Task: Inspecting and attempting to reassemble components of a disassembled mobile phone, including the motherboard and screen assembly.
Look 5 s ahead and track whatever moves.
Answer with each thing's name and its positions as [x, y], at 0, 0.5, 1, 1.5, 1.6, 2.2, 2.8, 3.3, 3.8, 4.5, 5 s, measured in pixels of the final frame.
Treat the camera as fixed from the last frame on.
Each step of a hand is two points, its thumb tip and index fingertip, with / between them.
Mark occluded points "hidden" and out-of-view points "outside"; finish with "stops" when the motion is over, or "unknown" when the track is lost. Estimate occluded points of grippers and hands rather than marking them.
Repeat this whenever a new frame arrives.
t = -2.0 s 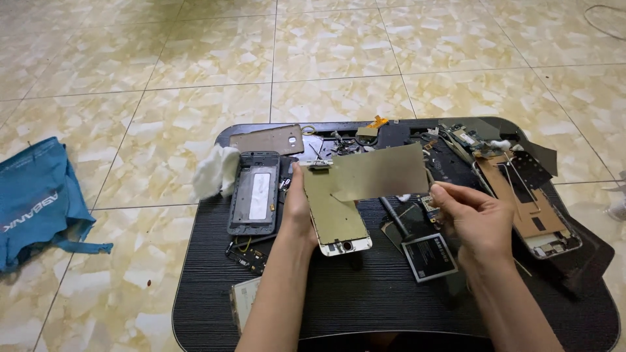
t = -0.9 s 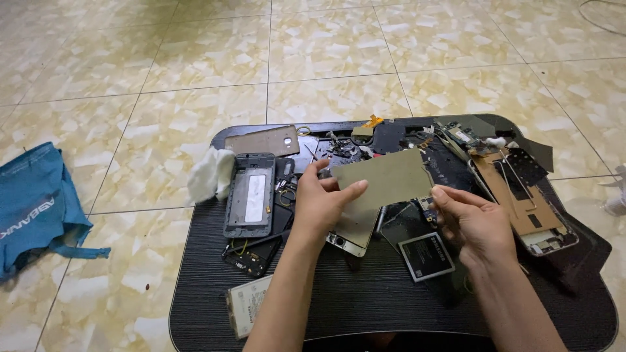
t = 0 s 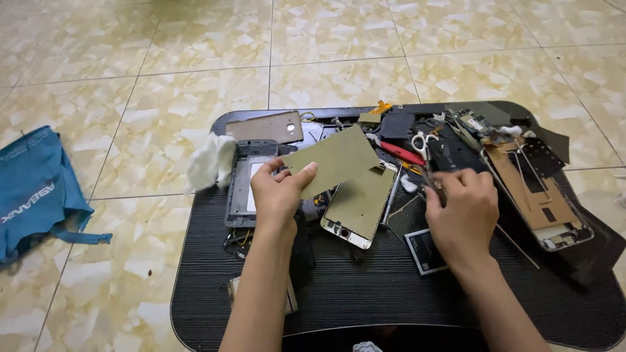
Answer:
thin metal backplate: [332, 161] [346, 166] [355, 170] [362, 171] [364, 173] [375, 187] [383, 174] [381, 151] [330, 161] [375, 168] [375, 175]
small cotton wad: [408, 183] [412, 178] [386, 170] [372, 161] [400, 152] [392, 156] [420, 173] [399, 182] [370, 194] [384, 175] [381, 186]
long metal tweezers: [435, 188] [452, 203] [481, 229] stops
left hand: [314, 168]/[284, 162] [327, 171]/[301, 168] [341, 174]/[318, 166] [352, 177]/[332, 164] [354, 177]/[334, 163] [368, 190]/[352, 172] [365, 185]/[351, 168] [339, 147]/[368, 165] [288, 137]/[329, 141] [347, 140]/[390, 153] [340, 146]/[391, 155]
right hand: [427, 189]/[434, 181] [414, 181]/[417, 182] [387, 174]/[394, 179] [378, 167]/[381, 171] [402, 160]/[408, 163] [394, 163]/[400, 167] [431, 184]/[425, 174] [406, 163]/[407, 165] [371, 197]/[375, 199] [382, 187]/[386, 189] [385, 193]/[385, 191]

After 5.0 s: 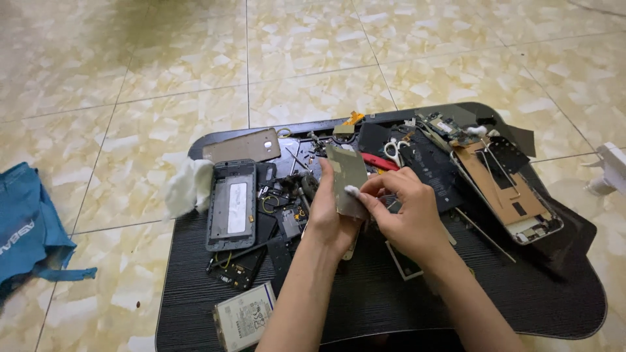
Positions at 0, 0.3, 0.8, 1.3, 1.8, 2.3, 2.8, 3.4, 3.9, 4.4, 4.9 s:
thin metal backplate: [348, 180] [351, 180] [360, 174] [355, 168] [363, 189] [357, 192] [358, 191] [357, 191] [353, 184] [339, 175] [332, 169]
small cotton wad: [352, 191] [351, 195] [357, 188] [342, 211] [365, 147] [356, 146] [347, 146] [346, 146] [367, 152] [349, 191] [357, 183]
left hand: [312, 156]/[363, 160] [316, 158]/[361, 163] [319, 149]/[370, 165] [320, 159]/[369, 159] [333, 173]/[372, 171] [327, 175]/[364, 169] [329, 169]/[363, 167] [331, 168]/[360, 168] [321, 166]/[362, 164] [305, 160]/[349, 157] [295, 161]/[333, 146]
right hand: [359, 196]/[359, 195] [359, 202]/[360, 200] [362, 194]/[362, 188] [347, 211]/[343, 210] [374, 146]/[371, 145] [352, 167]/[352, 165] [357, 151]/[353, 150] [353, 151]/[350, 150] [374, 162]/[370, 161] [363, 195]/[355, 198] [362, 187]/[358, 189]

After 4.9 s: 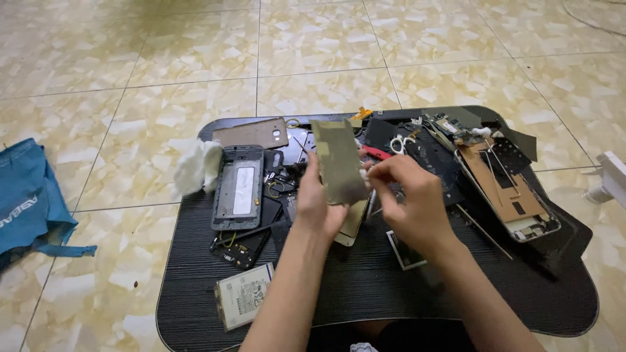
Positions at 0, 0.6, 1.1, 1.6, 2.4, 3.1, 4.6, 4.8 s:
thin metal backplate: [339, 162] [329, 160] [341, 163] [365, 166] [359, 162] [371, 180] [359, 166] [367, 168]
small cotton wad: [365, 175] [339, 196] [352, 193] [376, 182] [352, 186] [368, 164] [356, 173] [361, 172]
left hand: [304, 151]/[342, 140] [305, 159]/[340, 145] [308, 156]/[348, 143] [334, 151]/[374, 153] [333, 153]/[366, 154] [342, 164]/[375, 163] [326, 152]/[362, 165] [338, 149]/[370, 157]
right hand: [369, 179]/[366, 181] [346, 199]/[342, 203] [359, 197]/[358, 199] [382, 179]/[380, 181] [358, 185]/[356, 186] [374, 168]/[374, 168] [365, 179]/[360, 179] [368, 178]/[364, 175]

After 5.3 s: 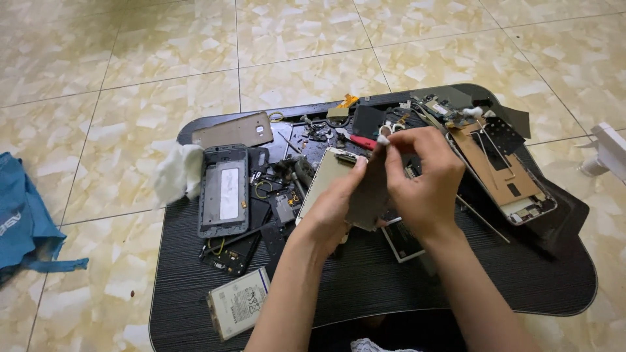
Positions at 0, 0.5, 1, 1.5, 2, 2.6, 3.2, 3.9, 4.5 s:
thin metal backplate: [370, 188] [360, 178] [368, 169] [380, 180] [319, 154] [309, 159] [316, 150] [351, 145] [421, 135]
small cotton wad: [382, 141] [356, 161] [373, 156] [382, 154] [355, 175] [376, 181] [379, 199] stops
left hand: [360, 157]/[376, 176] [333, 160]/[369, 164] [358, 156]/[369, 151] [378, 164]/[387, 157] [298, 141]/[322, 137] [283, 150]/[309, 138] [288, 143]/[315, 127] [323, 148]/[344, 151] [326, 148]/[346, 149]
right hand: [390, 146]/[386, 143] [368, 167]/[363, 166] [380, 162]/[375, 159] [391, 159]/[382, 157] [365, 182]/[358, 182] [384, 188]/[378, 184] [365, 163]/[352, 180] [389, 159]/[385, 163] [468, 152]/[459, 152]

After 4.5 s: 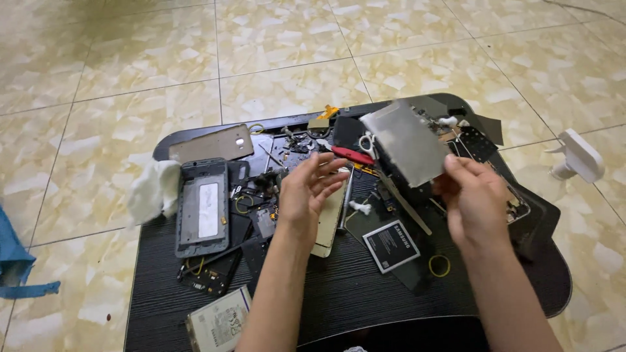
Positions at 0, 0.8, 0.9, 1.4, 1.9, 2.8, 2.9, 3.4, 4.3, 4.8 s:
thin metal backplate: [407, 143] [350, 163] [343, 158] [334, 110] [347, 99] [410, 78] [414, 90] [420, 99] [409, 94] [409, 94]
left hand: [313, 156]/[333, 157] [327, 156]/[328, 165] [321, 154]/[322, 163] [310, 121]/[312, 130] [323, 114]/[324, 124] [388, 122]/[385, 110] [393, 127]/[390, 117] [397, 129]/[397, 121] [316, 117]/[321, 113] [276, 127]/[278, 123]
right hand: [452, 160]/[444, 160] [405, 155]/[399, 154] [419, 134]/[412, 129] [424, 121]/[421, 110] [409, 124]/[403, 126] [422, 81]/[419, 74] [427, 90]/[421, 84] [437, 98]/[433, 95] [410, 129]/[416, 127] [353, 121]/[358, 116]

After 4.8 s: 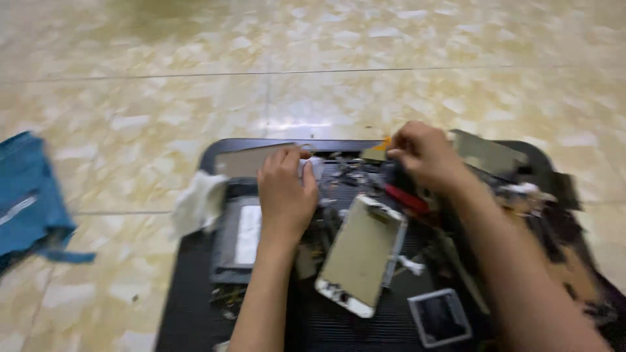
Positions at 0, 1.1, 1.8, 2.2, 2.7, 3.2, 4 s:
left hand: [308, 164]/[310, 158] [246, 173]/[232, 152] [310, 185]/[314, 182] [325, 179]/[316, 182] [287, 162]/[280, 163] [336, 174]/[330, 166] [313, 173]/[312, 165]
right hand: [391, 157]/[398, 153] [345, 164]/[346, 157] [399, 200]/[394, 188] [403, 202]/[397, 191] [401, 204]/[394, 194] [385, 213]/[381, 202] [388, 217]/[383, 206]

